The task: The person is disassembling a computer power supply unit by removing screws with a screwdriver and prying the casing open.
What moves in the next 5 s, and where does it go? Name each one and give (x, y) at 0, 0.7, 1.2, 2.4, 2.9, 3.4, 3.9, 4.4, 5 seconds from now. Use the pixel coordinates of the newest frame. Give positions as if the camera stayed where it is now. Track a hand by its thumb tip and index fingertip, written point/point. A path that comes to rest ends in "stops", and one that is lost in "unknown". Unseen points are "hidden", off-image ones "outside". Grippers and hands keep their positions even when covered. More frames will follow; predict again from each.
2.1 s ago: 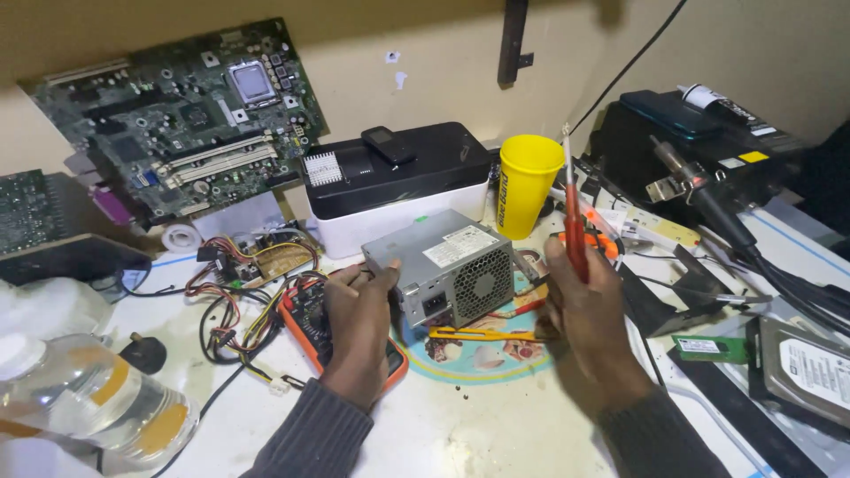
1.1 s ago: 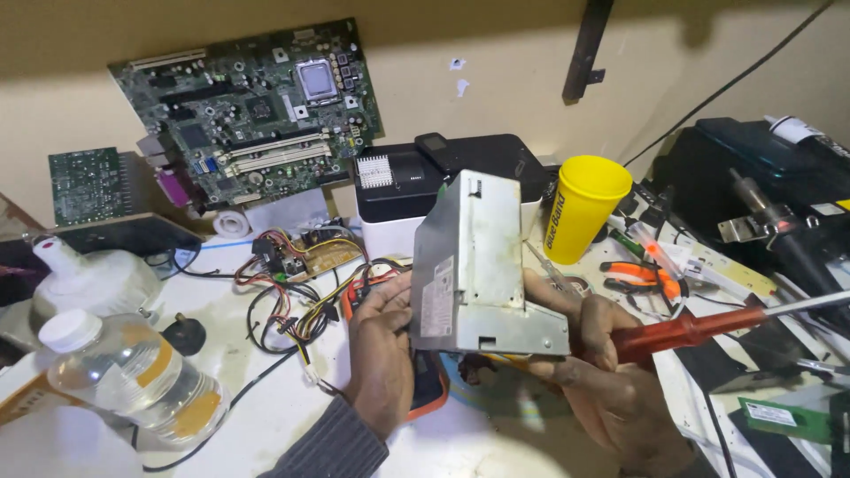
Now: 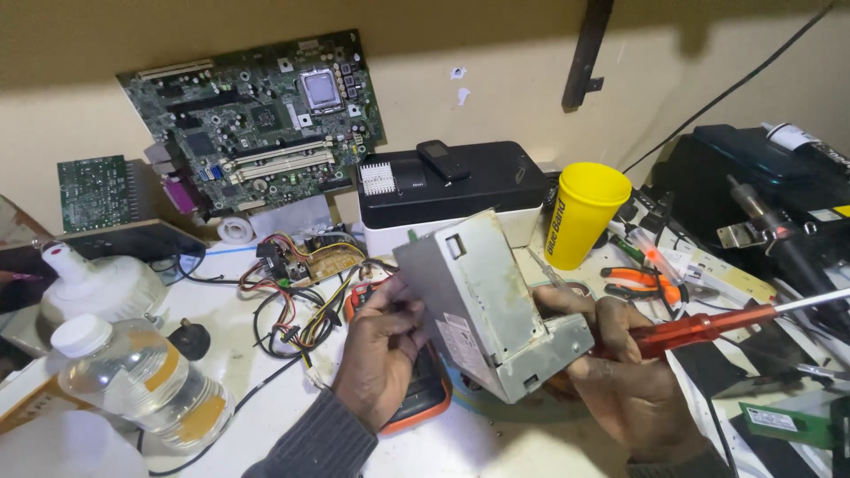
grey metal power supply unit: (486, 305) (527, 297) (523, 324) (495, 290) (479, 295) (471, 311) (464, 312) (478, 305) (481, 305)
red-handled screwdriver: (730, 320) (681, 289) (665, 285) (599, 249) (599, 255) (540, 143) (428, 148) (432, 151) (430, 156)
left hand: (417, 322)/(409, 277) (464, 316)/(438, 240) (456, 334)/(450, 276) (471, 321)/(436, 263) (454, 311)/(423, 264) (416, 257)/(439, 239) (429, 261)/(445, 255) (421, 264)/(441, 265) (424, 265)/(442, 265)
right hand: (574, 364)/(621, 356) (603, 317)/(592, 274) (589, 320)/(606, 327) (562, 285)/(563, 288) (608, 292)/(617, 254) (530, 120)/(590, 40) (388, 124)/(406, 68) (398, 132)/(411, 72) (393, 139)/(394, 78)

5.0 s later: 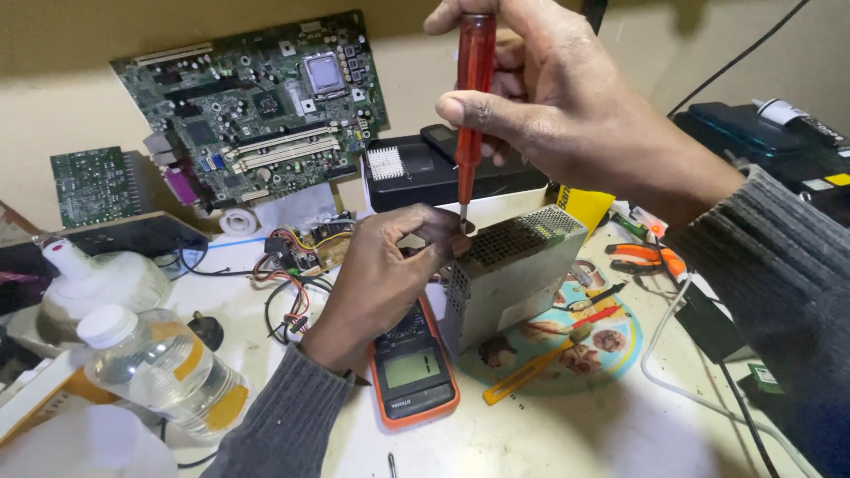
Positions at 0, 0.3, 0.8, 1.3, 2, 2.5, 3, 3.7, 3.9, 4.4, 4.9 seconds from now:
grey metal power supply unit: (514, 274) (514, 277) (526, 267) (513, 267) (505, 269) (505, 267) (504, 269) (504, 262) (503, 266) (494, 271) (498, 271)
red-handled screwdriver: (470, 119) (468, 131) (480, 131) (487, 151) (462, 125) (485, 139) (466, 127) (477, 120) (459, 121) (452, 129) (457, 122)
left hand: (453, 237)/(470, 237) (446, 244)/(463, 245) (500, 262)/(459, 259) (502, 277)/(469, 247) (497, 277)/(467, 234) (499, 276)/(470, 236) (495, 276)/(469, 237) (489, 282)/(475, 239) stops
right hand: (435, 102)/(435, 39) (422, 91)/(430, 43) (435, 82)/(435, 44) outside/(466, 37) outside/(428, 38) outside/(475, 55) outside/(414, 35) outside outside/(442, 42) (447, 6)/(474, 41) outside/(416, 35)

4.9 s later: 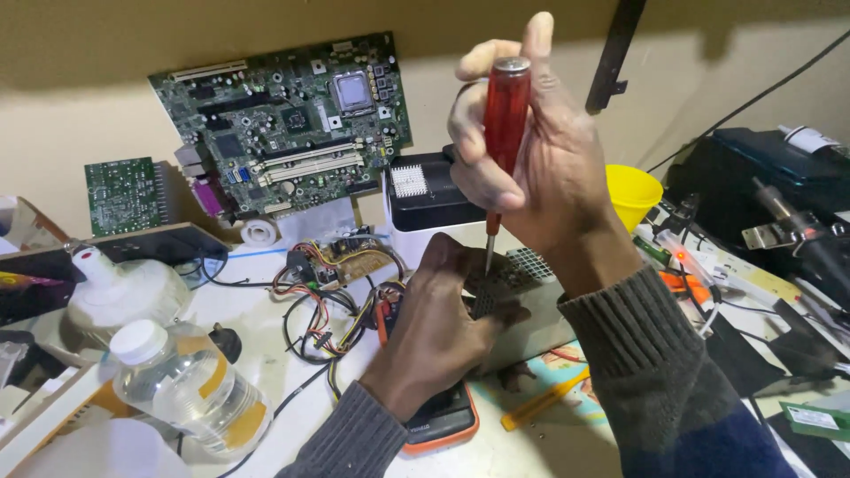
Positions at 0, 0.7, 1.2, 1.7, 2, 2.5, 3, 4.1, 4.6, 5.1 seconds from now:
grey metal power supply unit: (526, 303) (529, 302) (534, 298) (535, 300) (533, 297) (527, 309) (537, 309) (543, 307) (547, 305) (556, 298)
red-handled screwdriver: (501, 162) (516, 167) (519, 159) (503, 160) (506, 165) (500, 163) (506, 160) (647, 182) (731, 325) (663, 361)
left hand: (515, 309)/(499, 269) (525, 309)/(505, 266) (524, 312)/(504, 266) (519, 311)/(504, 265) (523, 315)/(498, 266) (484, 274)/(515, 260) (516, 270)/(501, 270) (507, 276)/(501, 288) (529, 446)/(525, 442) (564, 340)/(561, 281)
right hand: (549, 38)/(466, 77) (576, 35)/(507, 67) (565, 33)/(488, 39) (532, 33)/(462, 71) (534, 39)/(491, 69) (502, 47)/(486, 85) (534, 38)/(488, 76) (797, 37)/(660, 90) (787, 235)/(742, 259) (641, 258)/(639, 289)

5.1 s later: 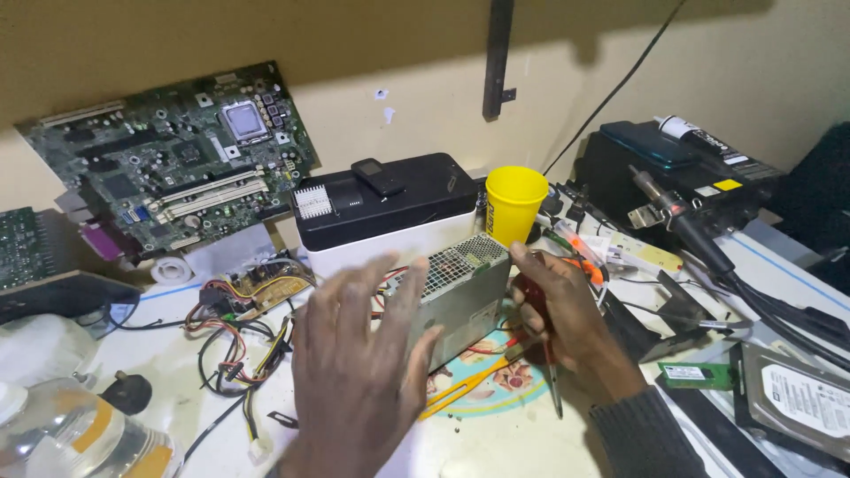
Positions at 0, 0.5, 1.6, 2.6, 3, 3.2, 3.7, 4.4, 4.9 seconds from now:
grey metal power supply unit: (460, 295) (446, 280) (445, 291) (454, 295) (454, 293) (453, 295) (454, 289) stops
red-handled screwdriver: (542, 339) (532, 340) (567, 371) (555, 378) (552, 376) (553, 379) (573, 363) (566, 340) (574, 339)
left hand: (438, 333)/(423, 278) (380, 323)/(407, 263) (387, 351)/(438, 288) (419, 357)/(444, 290) (413, 354)/(444, 292) (414, 351)/(446, 288) (425, 339)/(459, 281) (422, 342)/(453, 276) (433, 353)/(451, 279)
right hand: (513, 248)/(519, 276) (505, 266)/(493, 265) (571, 395)/(573, 369) (567, 393)/(557, 374) (564, 393)/(555, 376) (560, 395)/(551, 378) (575, 357)/(553, 337) (571, 355)/(538, 325) (581, 355)/(577, 341)

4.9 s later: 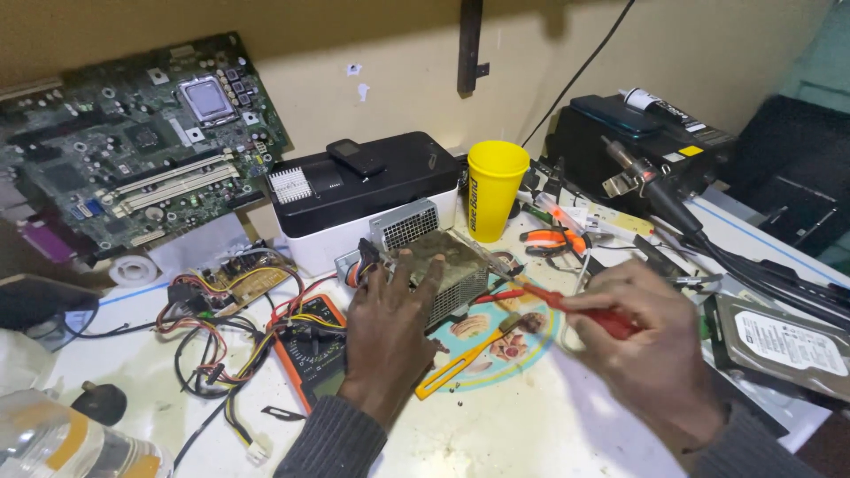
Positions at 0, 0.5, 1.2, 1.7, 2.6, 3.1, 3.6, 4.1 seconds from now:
red-handled screwdriver: (564, 304) (557, 306) (563, 312) (544, 313) (559, 314) (553, 323) (561, 318) (546, 310)
left hand: (423, 333)/(438, 257) (426, 338)/(438, 257) (403, 323)/(437, 259) (421, 327)/(438, 256) (418, 329)/(435, 255) (430, 333)/(435, 256) (420, 332)/(435, 257) (434, 338)/(434, 256)
right hand: (572, 319)/(568, 306) (584, 345)/(575, 325) (570, 340)/(576, 309) (554, 343)/(548, 312) (580, 321)/(562, 308) (562, 343)/(552, 312) (557, 345)/(562, 308) (544, 340)/(547, 312)

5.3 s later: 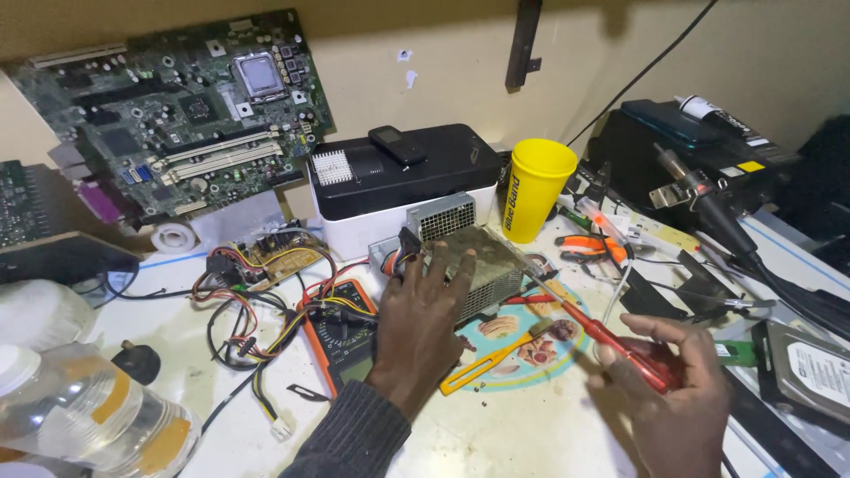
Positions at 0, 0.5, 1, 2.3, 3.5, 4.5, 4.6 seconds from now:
red-handled screwdriver: (595, 332) (596, 346) (569, 246) (519, 262) (488, 390) (551, 243) (552, 246)
left hand: (452, 331)/(469, 251) (450, 329)/(467, 251) (420, 310)/(464, 251) (431, 320)/(464, 253) (414, 332)/(455, 257) (408, 329)/(405, 320) (420, 327)/(409, 316)
right hand: (608, 352)/(628, 326) (607, 371)/(618, 355) (544, 271)/(541, 278) (525, 289)/(525, 282) (505, 409)/(512, 400) (518, 261)/(523, 274) (518, 267)/(525, 281)

